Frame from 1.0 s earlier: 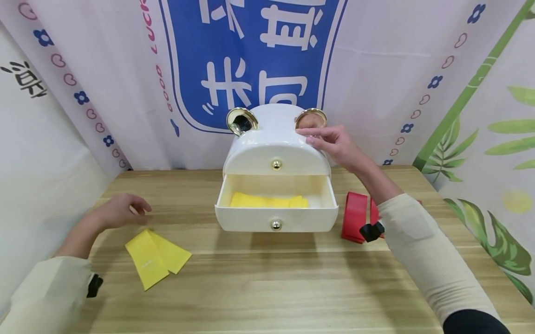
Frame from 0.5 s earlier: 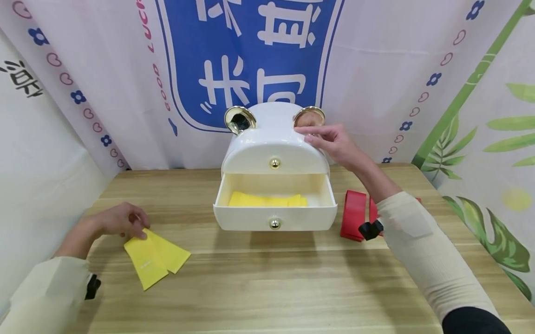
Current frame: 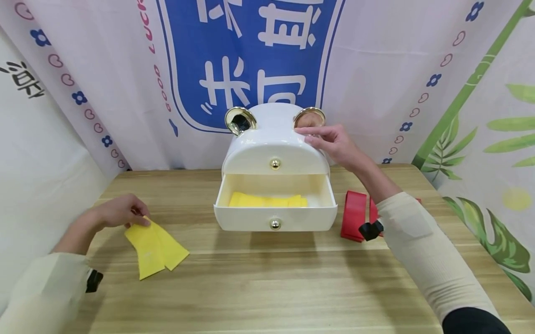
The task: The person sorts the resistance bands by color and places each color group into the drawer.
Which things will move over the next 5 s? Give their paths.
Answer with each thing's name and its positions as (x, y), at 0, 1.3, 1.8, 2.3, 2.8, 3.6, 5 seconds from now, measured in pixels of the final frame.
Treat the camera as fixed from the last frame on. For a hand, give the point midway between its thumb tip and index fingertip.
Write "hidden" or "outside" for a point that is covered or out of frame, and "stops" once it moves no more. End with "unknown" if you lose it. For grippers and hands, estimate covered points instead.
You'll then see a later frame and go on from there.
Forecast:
yellow resistance band: (155, 248) (182, 190) (188, 185) (201, 172) (233, 169) (286, 169) (260, 198)
left hand: (143, 223) (176, 161) (175, 154) (188, 150) (218, 145) (282, 148) (249, 194)

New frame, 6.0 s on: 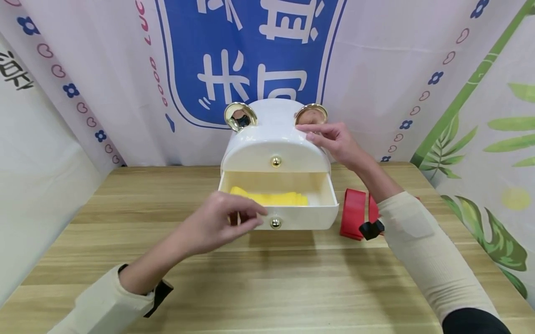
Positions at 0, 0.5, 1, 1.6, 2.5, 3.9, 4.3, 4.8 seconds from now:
white middle drawer with gold knob: (276, 210) (276, 210) (276, 188) stops
left hand: (257, 219) (275, 225) (275, 198) (240, 162) (246, 132) stops
right hand: (296, 133) (296, 133) (296, 134) (296, 133) (297, 133) (310, 179) (260, 221) (264, 215)

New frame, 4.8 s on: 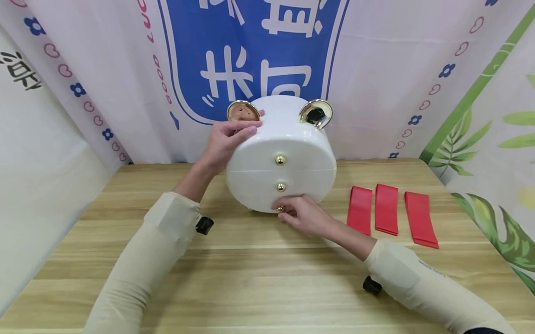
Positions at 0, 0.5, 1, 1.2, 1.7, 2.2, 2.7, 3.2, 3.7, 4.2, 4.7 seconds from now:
white bottom drawer with gold knob: (275, 204) (274, 205) (277, 209) (279, 218) (281, 226) (279, 230) stops
right hand: (268, 213) (268, 213) (267, 223) (268, 234) (269, 250) (278, 251) (343, 209) (348, 186) (350, 190) (356, 183) (357, 175)

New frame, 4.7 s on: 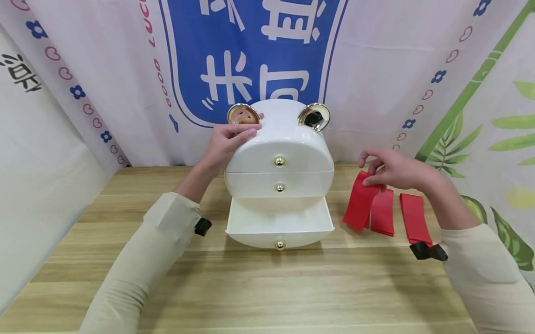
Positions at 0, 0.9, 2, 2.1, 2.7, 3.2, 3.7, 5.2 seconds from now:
red resistance band: (361, 200) (348, 185) (265, 210) (272, 215) (287, 220) (292, 222) stops
red resistance band: (382, 212) (382, 212) (382, 212) (382, 212) (382, 212) (382, 212) (382, 212) (368, 198)
right hand: (354, 176) (357, 164) (261, 201) (269, 208) (290, 219) (307, 212) (365, 185) (363, 169)

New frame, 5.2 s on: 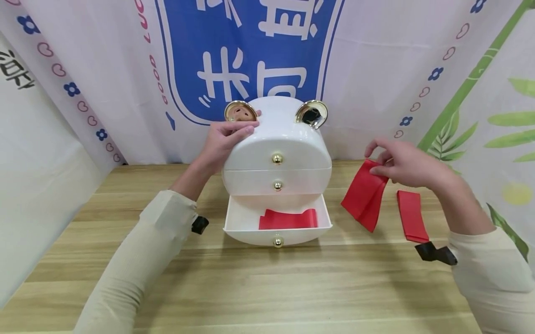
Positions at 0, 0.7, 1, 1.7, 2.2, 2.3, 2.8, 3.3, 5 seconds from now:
red resistance band: (366, 194) (352, 179) (332, 179) (281, 182) (267, 205) (273, 210) (286, 216) stops
right hand: (361, 166) (356, 155) (333, 159) (279, 166) (263, 197) (269, 202) (287, 213) (296, 212) unknown

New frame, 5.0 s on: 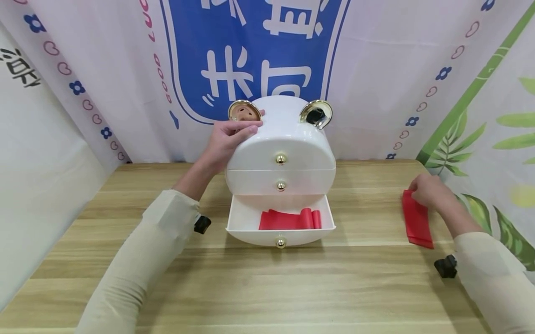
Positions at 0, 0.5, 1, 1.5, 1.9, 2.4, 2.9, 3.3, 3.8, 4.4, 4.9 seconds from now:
red resistance band: hidden (403, 210) (389, 200) (380, 191) (371, 188) (357, 192) (309, 193) (278, 187) (261, 190) (272, 213) (288, 219)

